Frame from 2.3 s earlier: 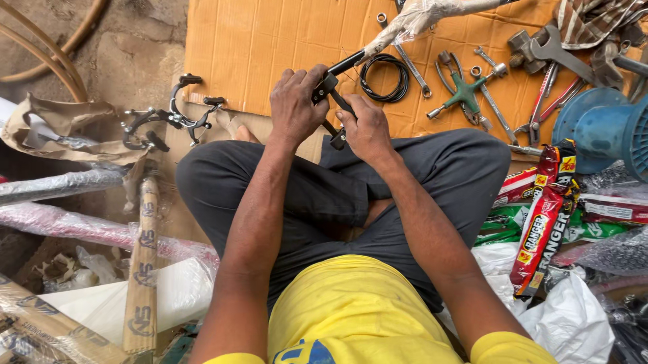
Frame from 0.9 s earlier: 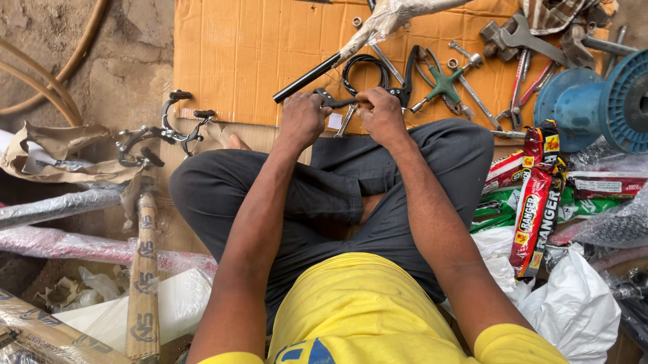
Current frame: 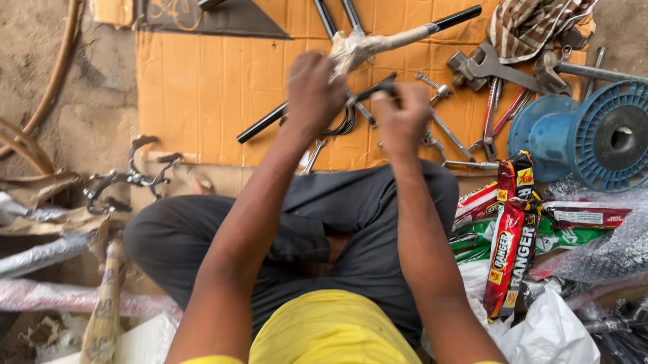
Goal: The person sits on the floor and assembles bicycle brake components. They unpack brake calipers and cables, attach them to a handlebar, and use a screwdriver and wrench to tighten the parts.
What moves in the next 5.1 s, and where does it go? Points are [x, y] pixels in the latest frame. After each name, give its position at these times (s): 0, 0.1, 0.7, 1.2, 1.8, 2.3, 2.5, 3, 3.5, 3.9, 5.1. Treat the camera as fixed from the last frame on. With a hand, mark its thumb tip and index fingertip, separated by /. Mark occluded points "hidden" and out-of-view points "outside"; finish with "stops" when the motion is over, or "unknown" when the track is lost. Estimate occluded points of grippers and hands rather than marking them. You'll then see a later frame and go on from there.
black handlebar with stem and pale wrapping: [349, 51] [339, 57] [289, 44] [229, 132] [221, 128] [252, 177] stops
black brake lever: [379, 88] [427, 60] [456, 65] [426, 132] [413, 132] [366, 150] [358, 140] [489, 164] [602, 213] outside outside
left hand: [342, 76]/[332, 71] [390, 35]/[386, 18] [313, 67]/[316, 64] [312, 148]/[316, 119] [318, 135]/[303, 142] [353, 198]/[348, 162] [356, 162]/[357, 146] [472, 190]/[468, 173] [587, 235]/[583, 214] outside outside
right hand: [378, 100]/[386, 91] [423, 85]/[436, 75] [472, 80]/[477, 67] [414, 122]/[407, 125] [366, 148]/[365, 161] [360, 145]/[333, 139] [358, 135]/[337, 126] [516, 178]/[518, 163] outside/[646, 212] outside unknown

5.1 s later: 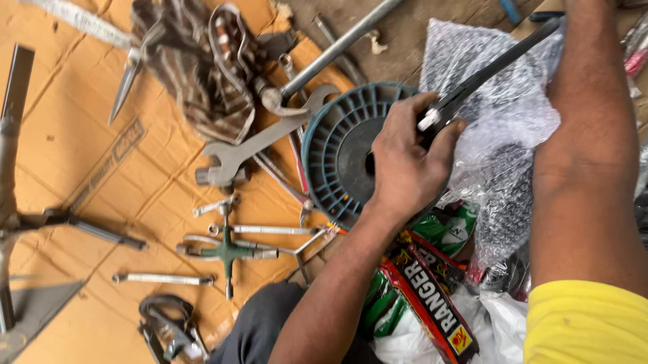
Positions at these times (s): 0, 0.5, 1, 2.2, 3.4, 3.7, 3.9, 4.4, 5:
black brake lever: [461, 96] [397, 114] outside outside outside outside outside outside outside
green-handled screwdriver: hidden outside [283, 333] [282, 323] [271, 248] [281, 308] [274, 299] [270, 311] [250, 311]
left hand: [464, 121]/[434, 92] [408, 137]/[382, 121] outside outside outside outside outside outside outside

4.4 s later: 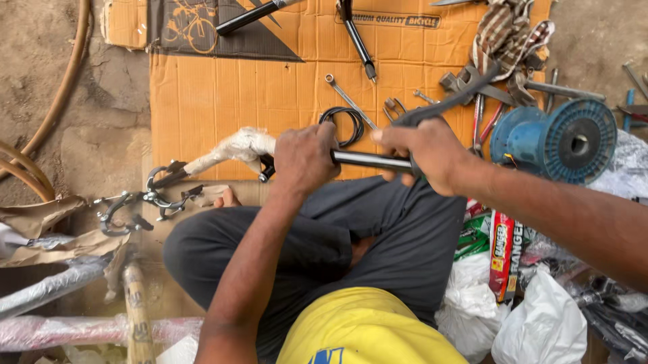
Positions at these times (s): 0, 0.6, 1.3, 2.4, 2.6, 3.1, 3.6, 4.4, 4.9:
black handlebar with stem and pale wrapping: [249, 145] [246, 125] [247, 148] [244, 138] [247, 135] [241, 128] [237, 136] [236, 133] [231, 137]
black brake lever: [430, 113] [398, 156] [386, 181] [352, 87] [352, 82] [350, 63] [344, 53] [342, 50] [321, 61]
green-handled screwdriver: [415, 167] [389, 157] [360, 147] stops
large flat double open-ended wrench: [491, 89] [491, 89] [491, 89] [491, 89] [491, 89] [499, 92] [478, 43] [428, 116] [467, 81]
left hand: [334, 148]/[328, 139] [337, 132]/[329, 120] [311, 167]/[306, 157] [314, 114]/[289, 127] [309, 114]/[292, 126] [300, 101]/[287, 113] [295, 102]/[280, 117] [286, 107]/[277, 115] [288, 106]/[277, 112]
right hand: [383, 132]/[387, 152] [363, 154]/[378, 142] [379, 174]/[382, 202] [426, 88]/[424, 97] [462, 120]/[471, 115] [503, 106]/[506, 100] [470, 73]/[493, 35] [448, 84]/[452, 80] [422, 91]/[427, 83]

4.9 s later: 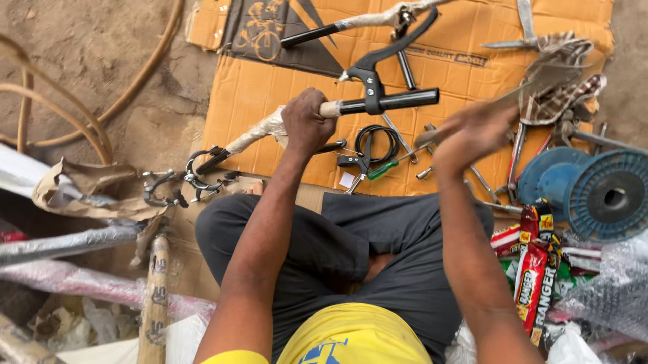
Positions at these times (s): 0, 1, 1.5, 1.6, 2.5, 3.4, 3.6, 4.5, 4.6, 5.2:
black handlebar with stem and pale wrapping: [278, 122] [276, 120] [277, 99] [277, 68] [310, 191] [326, 176] stops
black brake lever: [369, 71] [340, 67] [361, 22] [355, 28] [306, 80] [323, 94] stops
black brake lever: [360, 160] [360, 160] [360, 160] [360, 160] [378, 137] [341, 116] [340, 109] [345, 117] [347, 116] [360, 124]
green-handled screwdriver: [392, 164] [392, 164] [392, 164] [392, 164] [392, 164] [386, 157] [389, 153] [397, 180] [399, 179] [412, 180]
large flat double open-ended wrench: [501, 103] [438, 95] [415, 119] [407, 115] stops
left hand: [333, 104]/[323, 107] [330, 99]/[320, 102] [317, 91]/[297, 77] [314, 62]/[293, 52] [322, 183]/[294, 169] [332, 128]/[337, 125] [334, 125]/[332, 116] [331, 127]/[335, 125] [333, 128]/[337, 124] [347, 135]/[346, 130]
right hand: [457, 103]/[463, 98] [414, 110]/[435, 86] [420, 119]/[435, 107] [390, 134]/[394, 125] [393, 147]/[393, 141] [374, 157]/[381, 153] [390, 155]/[396, 157] [398, 196]/[405, 179] [400, 194]/[406, 177] [412, 191]/[418, 183]

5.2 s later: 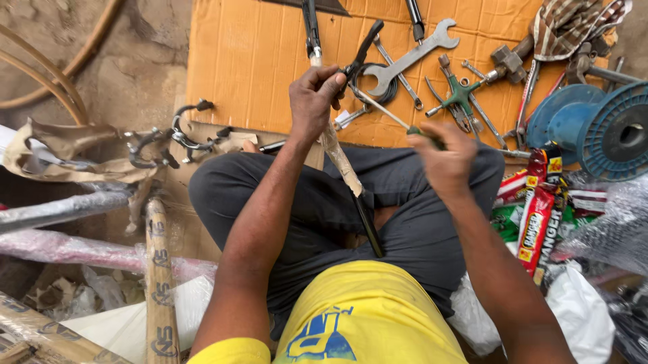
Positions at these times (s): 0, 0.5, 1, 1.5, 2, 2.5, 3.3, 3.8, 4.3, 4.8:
black handlebar with stem and pale wrapping: [322, 126] [322, 126] [309, 128] [366, 113] [352, 93] [349, 83] [356, 66] [348, 77] [343, 82] [322, 83]
black brake lever: [312, 32] [312, 32] [290, 30] [286, 51] [277, 44] [279, 34] [287, 16] [277, 37] [271, 39] [255, 41]
black brake lever: [354, 67] [361, 131] [471, 174] [563, 140] [559, 108] [515, 168] [502, 149] [541, 84] [509, 155] [495, 118]
green-handled screwdriver: [410, 128] [396, 122] [406, 114] stops
left hand: [341, 78]/[339, 72] [365, 112]/[362, 104] [372, 229]/[365, 216] [432, 138]/[427, 134] [434, 115]/[415, 118] [422, 125]/[409, 122] [432, 113]/[416, 116] [413, 102]/[398, 100] [407, 107]/[402, 99] [400, 84]/[386, 83]
right hand: [413, 137]/[419, 128] [411, 138]/[398, 128] [475, 161]/[443, 161] [532, 123]/[525, 145] [501, 119]/[489, 142] [482, 169]/[485, 156] [474, 161]/[483, 147] [486, 113]/[469, 99] [478, 135]/[487, 119] [479, 68]/[476, 27]

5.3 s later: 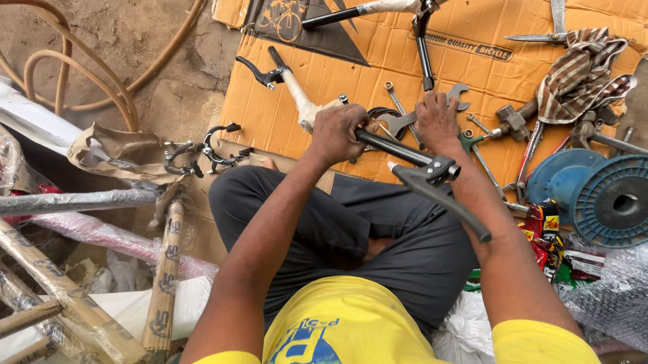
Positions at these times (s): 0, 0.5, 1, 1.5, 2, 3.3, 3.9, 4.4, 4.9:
black handlebar with stem and pale wrapping: [314, 116] [312, 116] [316, 126] [316, 125] [315, 119] [312, 106] [315, 99] [320, 98] [312, 97]
black brake lever: [264, 77] [258, 74] [265, 92] [265, 93] [263, 87] [259, 76] [258, 66] [266, 64] [260, 62]
black brake lever: [427, 182] [443, 167] [457, 153] [452, 148] [444, 137] [417, 121] [427, 107] [408, 114] [390, 119]
large flat double open-ended wrench: [423, 112] [536, 100] [556, 217] [486, 163] [551, 186] [504, 153] [577, 175] [431, 114] [492, 128]
left hand: [374, 123]/[359, 123] [381, 120]/[361, 122] [380, 120]/[364, 121] [379, 120]/[361, 123] [377, 113]/[361, 114] [351, 101]/[358, 86] [351, 105]/[359, 95] [354, 109]/[365, 97] [350, 113]/[361, 98]
right hand: [422, 115]/[423, 105] [515, 106]/[533, 94] [493, 251]/[528, 211] [469, 224]/[490, 190] [511, 236]/[520, 203] [470, 187]/[500, 167] [502, 208]/[502, 191] [425, 174]/[441, 142] [444, 170]/[453, 148]

